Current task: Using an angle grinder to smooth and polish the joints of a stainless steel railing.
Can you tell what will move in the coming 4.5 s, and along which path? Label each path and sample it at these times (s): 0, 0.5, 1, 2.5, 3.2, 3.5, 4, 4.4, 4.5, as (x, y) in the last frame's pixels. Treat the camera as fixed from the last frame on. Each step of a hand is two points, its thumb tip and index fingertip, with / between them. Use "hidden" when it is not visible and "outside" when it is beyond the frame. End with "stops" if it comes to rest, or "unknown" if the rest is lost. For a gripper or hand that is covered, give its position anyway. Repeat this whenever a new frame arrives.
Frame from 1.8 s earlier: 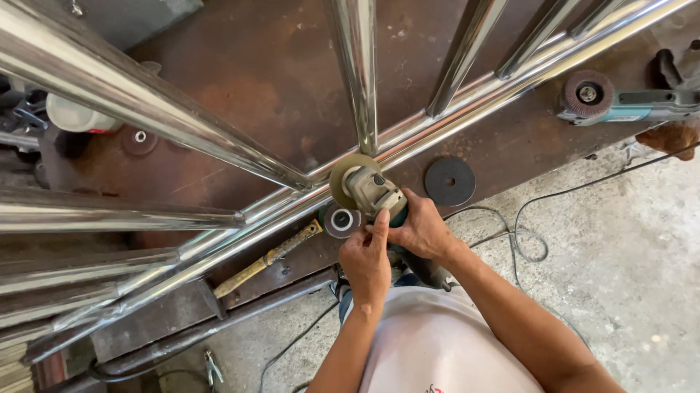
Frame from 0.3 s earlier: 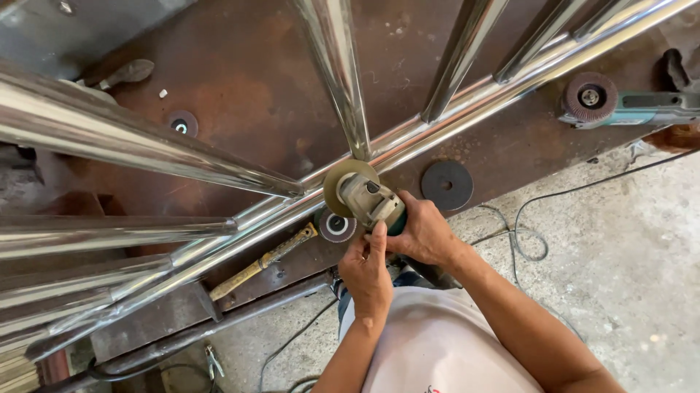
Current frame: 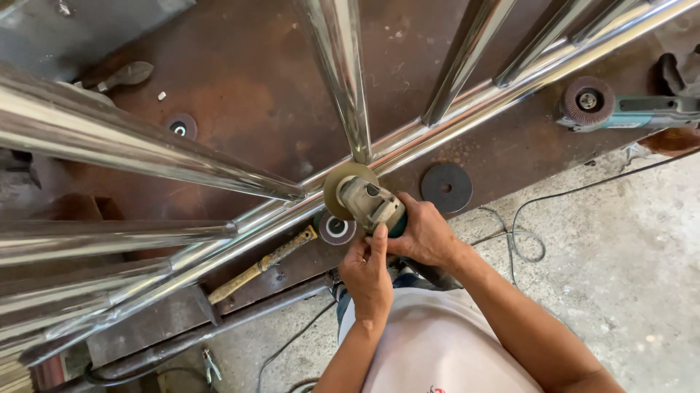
teal angle grinder with a grey metal head and thin polishing disc: (374, 206) (400, 205) (411, 199) (424, 187) (416, 208) (407, 195) (398, 200) stops
left hand: (382, 225)/(383, 230) (409, 228)/(409, 241) (411, 224)/(415, 233) (422, 199)/(441, 216) (420, 230)/(411, 231) (413, 211)/(399, 214) (405, 218)/(397, 216) stops
right hand: (370, 245)/(392, 208) (393, 241)/(417, 209) (403, 239)/(431, 209) (421, 226)/(455, 188) (403, 243)/(421, 215) (390, 227)/(417, 205) (384, 233)/(410, 209) stops

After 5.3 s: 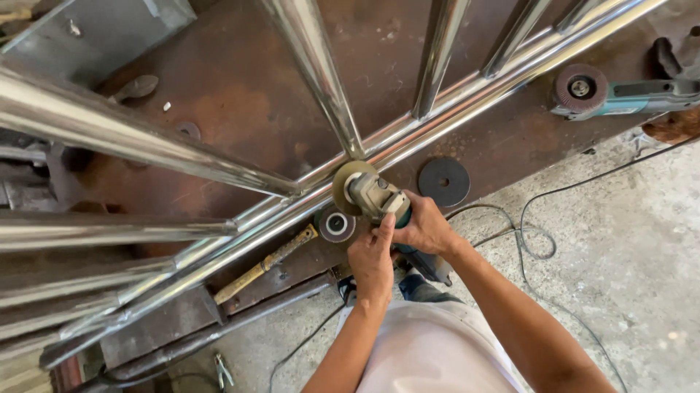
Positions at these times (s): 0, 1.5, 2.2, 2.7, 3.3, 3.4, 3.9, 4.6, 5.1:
teal angle grinder with a grey metal head and thin polishing disc: (384, 202) (387, 207) (374, 210) (366, 209) (355, 198) (351, 195) (349, 191) (348, 196) (427, 196)
left hand: (391, 215)/(380, 217) (396, 225)/(385, 220) (383, 234)/(362, 224) (376, 233)/(347, 219) (358, 228)/(327, 207) (354, 224)/(323, 202) (349, 218)/(317, 199) (350, 227)/(311, 203) (418, 215)/(405, 205)
right hand: (372, 233)/(393, 212) (398, 174)/(377, 208) (396, 192)/(367, 201) (398, 197)/(357, 198) (387, 200)/(345, 192) (384, 197)/(342, 189) (381, 191)/(333, 182) (377, 200)/(332, 186) (413, 190)/(418, 205)

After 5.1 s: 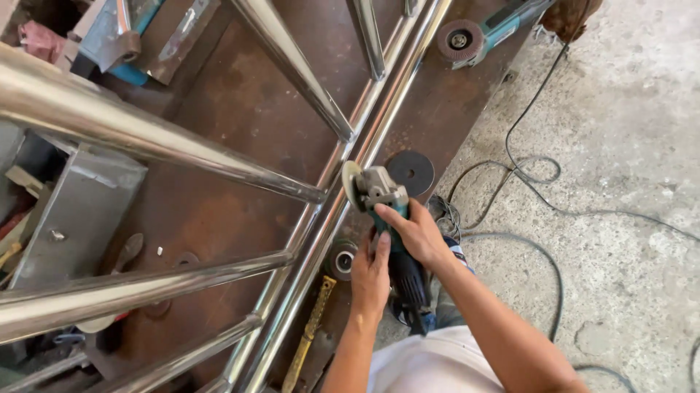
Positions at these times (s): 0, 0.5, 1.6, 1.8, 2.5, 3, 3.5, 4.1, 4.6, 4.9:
teal angle grinder with a grey metal head and thin polishing disc: (388, 207) (382, 193) (387, 184) (385, 185) (386, 179) (388, 171) (387, 188) (373, 201) (371, 200) (382, 191)
left hand: (384, 229)/(377, 225) (388, 226)/(382, 219) (404, 215)/(392, 209) (405, 215)/(395, 204) (406, 210)/(396, 197) (409, 198)/(402, 186) (405, 200)/(378, 208) (388, 221)/(371, 220) (391, 210)/(375, 211) (397, 202)/(382, 206)
right hand: (372, 209)/(390, 218) (367, 214)/(402, 200) (380, 209)/(403, 178) (377, 212)/(399, 176) (386, 208)/(403, 171) (391, 201)/(405, 159) (379, 154)/(379, 193) (391, 178)/(359, 214) (390, 168)/(369, 208) (382, 156)/(373, 201)

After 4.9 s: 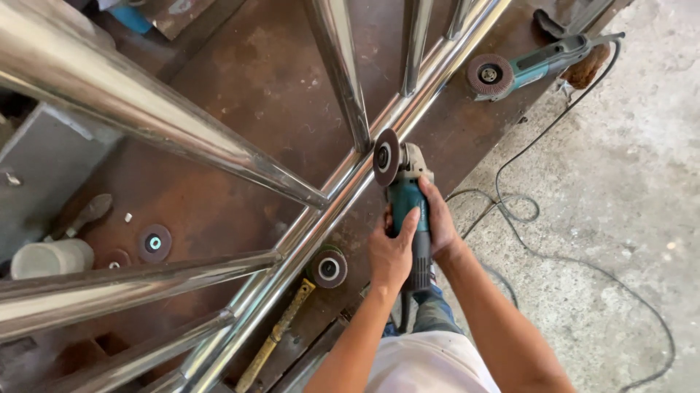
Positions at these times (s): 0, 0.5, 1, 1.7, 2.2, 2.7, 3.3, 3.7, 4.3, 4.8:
teal angle grinder with a grey metal head and thin polishing disc: (407, 193) (422, 183) (425, 173) (423, 188) (407, 207) (411, 191) (421, 175) (421, 179) (424, 176) (421, 172)
left hand: (421, 208)/(397, 208) (439, 194)/(418, 196) (446, 181)/(421, 188) (439, 199)/(411, 202) (401, 232)/(389, 226) (416, 228)/(411, 219) (426, 208)/(434, 200) (426, 209)/(432, 208) (410, 201)/(434, 198) (419, 189)/(434, 195)
right hand: (419, 158)/(398, 202) (414, 146)/(420, 191) (416, 136)/(424, 176) (418, 157)/(415, 195) (392, 211)/(408, 211) (397, 208)/(428, 201) (418, 201)/(439, 173) (418, 202)/(436, 174) (415, 202)/(441, 177) (421, 203)/(440, 169)

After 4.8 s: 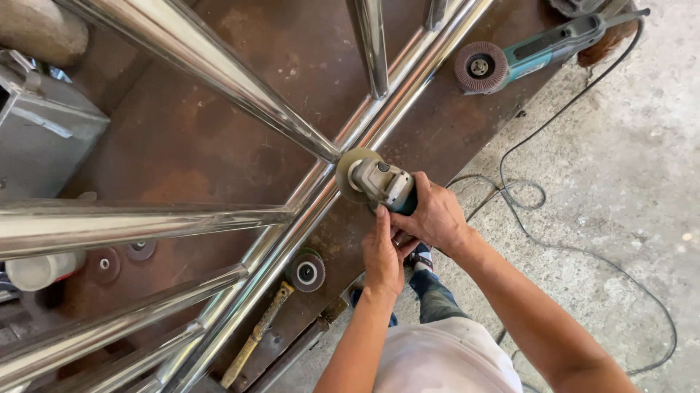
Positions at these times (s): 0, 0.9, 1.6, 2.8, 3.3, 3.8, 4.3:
teal angle grinder with a grey metal head and thin polishing disc: (388, 187) (381, 197) (384, 204) (375, 197) (377, 190) (390, 202) (398, 184)
left hand: (382, 207)/(401, 210) (375, 221)/(395, 218) (390, 224)/(395, 231) (366, 186)/(379, 204) (371, 180)/(386, 201) (400, 213)/(407, 207) (417, 194)/(403, 191)
right hand: (386, 219)/(410, 183) (381, 229)/(401, 188) (386, 240)/(408, 201) (404, 228)/(413, 191) (408, 224)/(418, 193) (401, 257)/(422, 213) (400, 221)/(416, 206)

